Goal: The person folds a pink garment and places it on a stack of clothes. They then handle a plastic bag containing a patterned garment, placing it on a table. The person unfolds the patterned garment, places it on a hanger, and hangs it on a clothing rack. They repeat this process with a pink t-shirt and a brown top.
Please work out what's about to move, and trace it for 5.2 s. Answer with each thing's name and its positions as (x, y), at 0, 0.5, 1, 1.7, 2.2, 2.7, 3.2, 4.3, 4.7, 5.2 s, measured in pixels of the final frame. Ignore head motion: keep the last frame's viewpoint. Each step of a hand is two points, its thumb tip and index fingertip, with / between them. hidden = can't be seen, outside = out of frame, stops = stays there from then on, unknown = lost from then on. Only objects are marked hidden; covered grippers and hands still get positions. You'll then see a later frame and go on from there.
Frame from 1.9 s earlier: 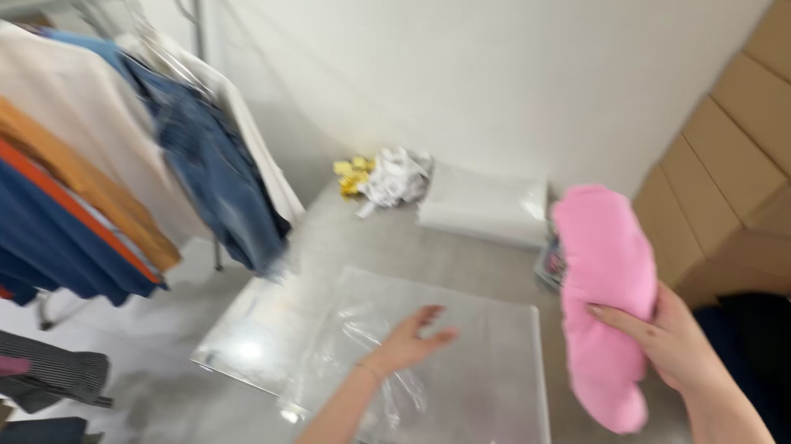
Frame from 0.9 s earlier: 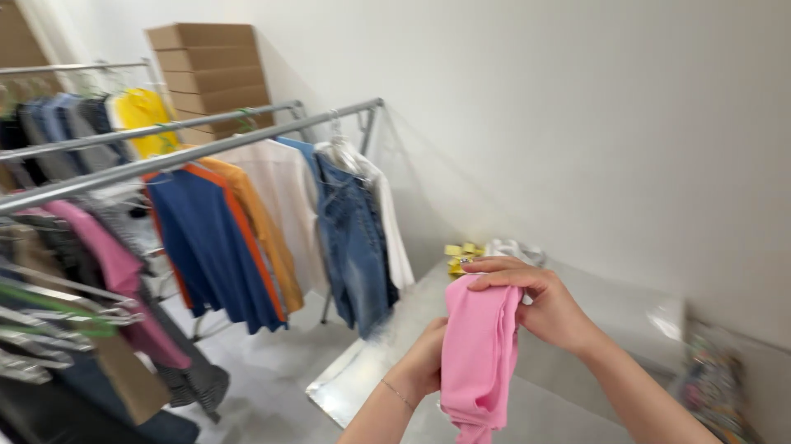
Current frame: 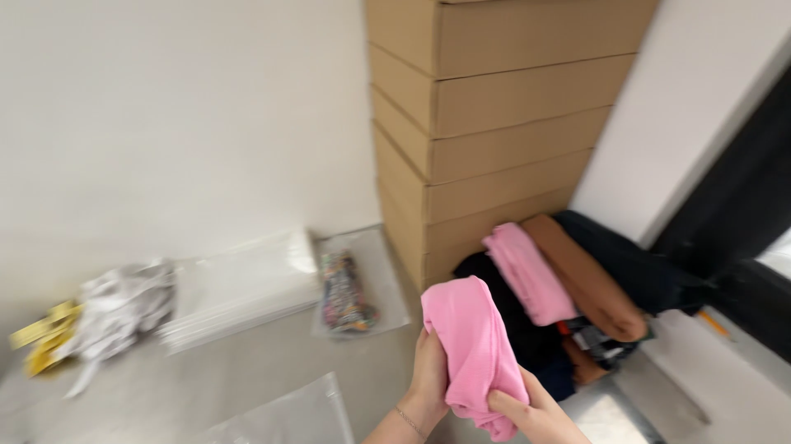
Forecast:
pink garment: (473, 352) (583, 313) (687, 269) (639, 289) (632, 260) (639, 254) (639, 254) hidden hidden hidden
clear plastic zip bag: (290, 422) (290, 422) (290, 422) (290, 422) (290, 422) (290, 422) (290, 422) outside outside outside
left hand: (442, 319)/(457, 327) (540, 277)/(557, 269) (590, 211)/(625, 189) (562, 247)/(589, 210) (621, 238)/(589, 212) (622, 260)/(602, 228) outside outside outside (264, 417)/(253, 392)
right hand: (487, 398)/(479, 374) (621, 340)/(603, 325) (778, 323)/(739, 318) (731, 349)/(723, 338) (641, 290)/(661, 255) (650, 298)/(666, 263) outside outside/(381, 417) (344, 435)/(346, 392) (293, 400)/(290, 369)

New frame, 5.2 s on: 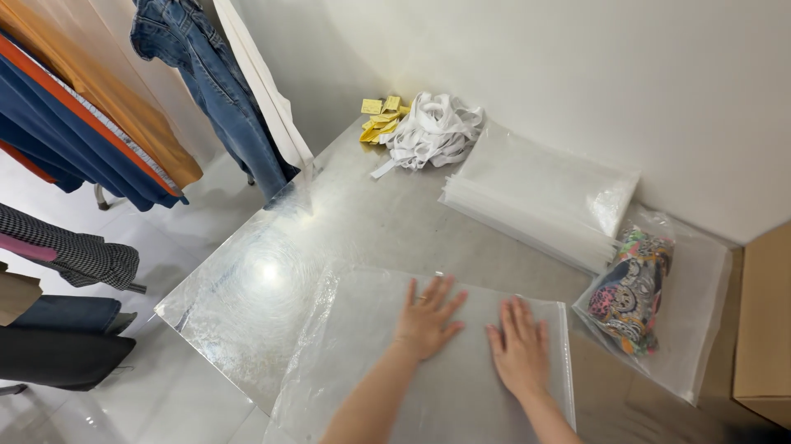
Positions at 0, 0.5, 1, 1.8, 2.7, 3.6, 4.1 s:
clear plastic zip bag: (433, 376) (432, 383) (420, 391) outside (512, 433) (496, 412) (489, 433)
left hand: (464, 323)/(466, 292) (369, 317)/(353, 290) (312, 387)/(300, 351) outside (462, 414)/(458, 382) (455, 433)/(448, 385) outside
right hand: (488, 328)/(504, 300) (516, 339)/(534, 317) (535, 415)/(555, 385) outside outside (433, 331)/(436, 306) (448, 355)/(453, 328)

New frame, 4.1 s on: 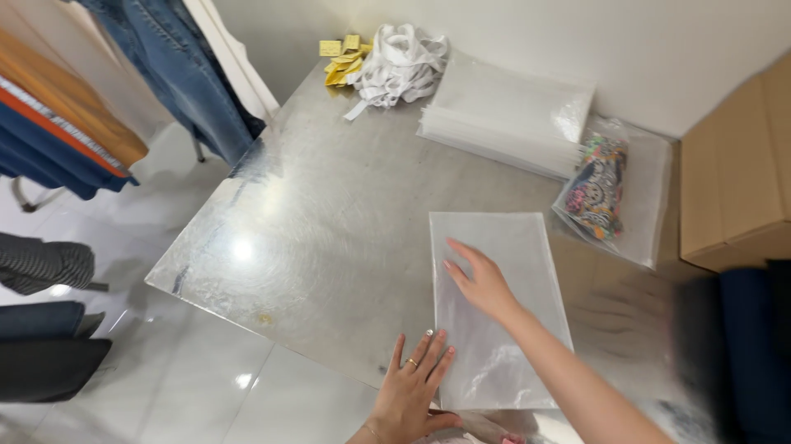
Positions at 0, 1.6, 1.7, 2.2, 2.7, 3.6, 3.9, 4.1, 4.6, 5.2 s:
clear plastic zip bag: (498, 308) (536, 241) (536, 211) (511, 107) stops
clear plastic zip bag: (615, 190) (615, 190) (615, 190) (615, 190) (615, 190) (598, 261) (598, 306) (605, 314) (535, 313) (481, 293)
colorful patterned garment: (597, 187) (597, 187) (597, 187) (597, 187) (597, 187) (574, 258) (574, 308) (581, 315) (502, 282) (449, 283)
left hand: (467, 424)/(453, 349) (444, 201)/(435, 207) (437, 176)/(425, 183) (441, 103)/(435, 105) (459, 125)/(456, 107) (445, 313)/(452, 292) (446, 327)/(448, 297) (455, 338)/(448, 299) (445, 260)/(461, 268) (372, 257)/(377, 255)

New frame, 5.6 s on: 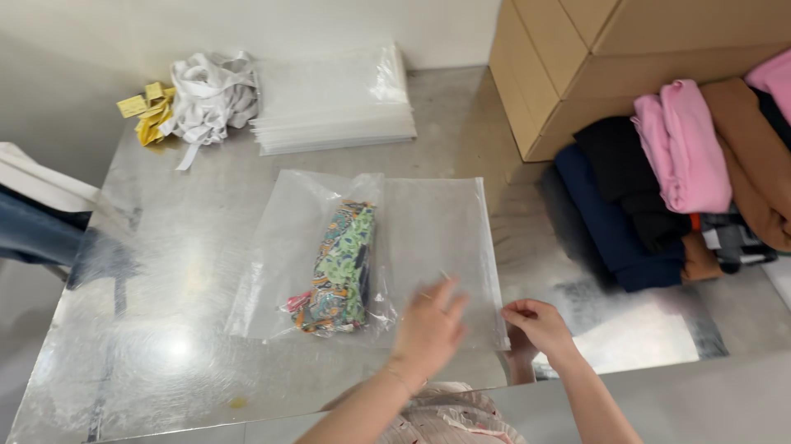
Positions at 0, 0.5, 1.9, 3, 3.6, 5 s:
clear plastic zip bag: (373, 259) (374, 258) (407, 266) (425, 271) (421, 265) (410, 251)
colorful patterned garment: (339, 269) (339, 269) (340, 276) (347, 279) (359, 266) (776, 141)
left hand: (463, 324)/(466, 296) (500, 332)/(498, 333) (517, 302)/(485, 304) (515, 257)/(513, 250) (341, 283)/(326, 283) (450, 274)/(437, 242)
right hand: (504, 313)/(504, 315) (510, 340)/(501, 327) (515, 194)/(510, 191) (444, 264)/(427, 258) (354, 263)/(375, 257) (789, 116)/(785, 94)

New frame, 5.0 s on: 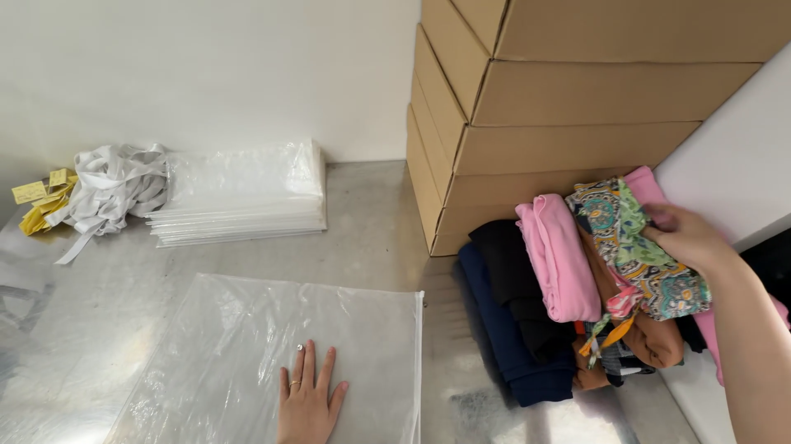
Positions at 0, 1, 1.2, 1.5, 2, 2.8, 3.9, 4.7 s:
clear plastic zip bag: (278, 370) (254, 369) (260, 366) (256, 378) (249, 384) (240, 421) (244, 420) (286, 375)
colorful patterned garment: (637, 253) (624, 259) (605, 231) stops
left hand: (345, 382)/(330, 347) (317, 363)/(295, 334) (330, 377)/(310, 343) (373, 436)/(381, 412) outside (323, 274)/(331, 268) (290, 276)/(300, 279) (201, 296)/(175, 285)
right hand: (642, 231)/(639, 209) (616, 217)/(617, 202) (611, 221)/(606, 192) (396, 378)/(389, 355) (395, 391)/(377, 381) (352, 322)/(347, 322) (329, 322)/(340, 338) (432, 368)/(439, 391)

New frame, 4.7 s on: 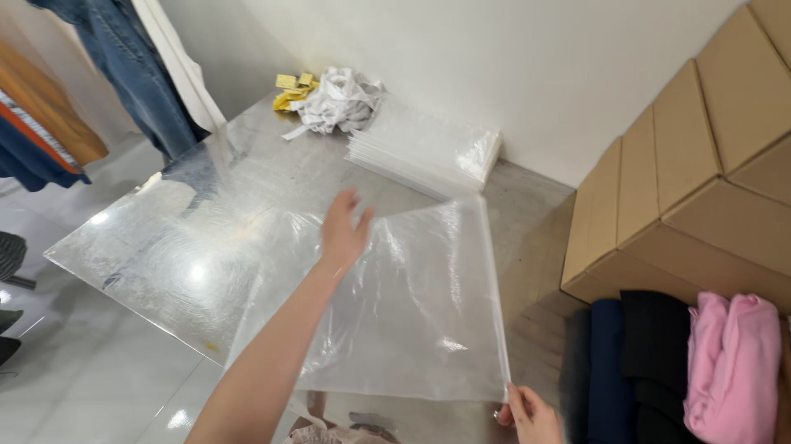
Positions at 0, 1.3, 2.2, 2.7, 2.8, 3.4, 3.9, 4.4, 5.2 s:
clear plastic zip bag: (383, 308) (437, 316) (451, 341) (444, 359) (445, 362) (444, 371) (441, 372) (430, 343) (428, 346)
left hand: (369, 208)/(355, 190) (323, 263)/(308, 255) (361, 289)/(350, 299) (355, 291)/(340, 305) (356, 292)/(342, 304) (359, 303)/(349, 307) (353, 314)/(335, 324) (399, 357)/(387, 318) (419, 379)/(408, 332)
right hand: (509, 388)/(505, 412) (509, 371)/(498, 363) (498, 406)/(491, 415) outside outside outside (497, 433)/outside (513, 377)/(531, 380) outside

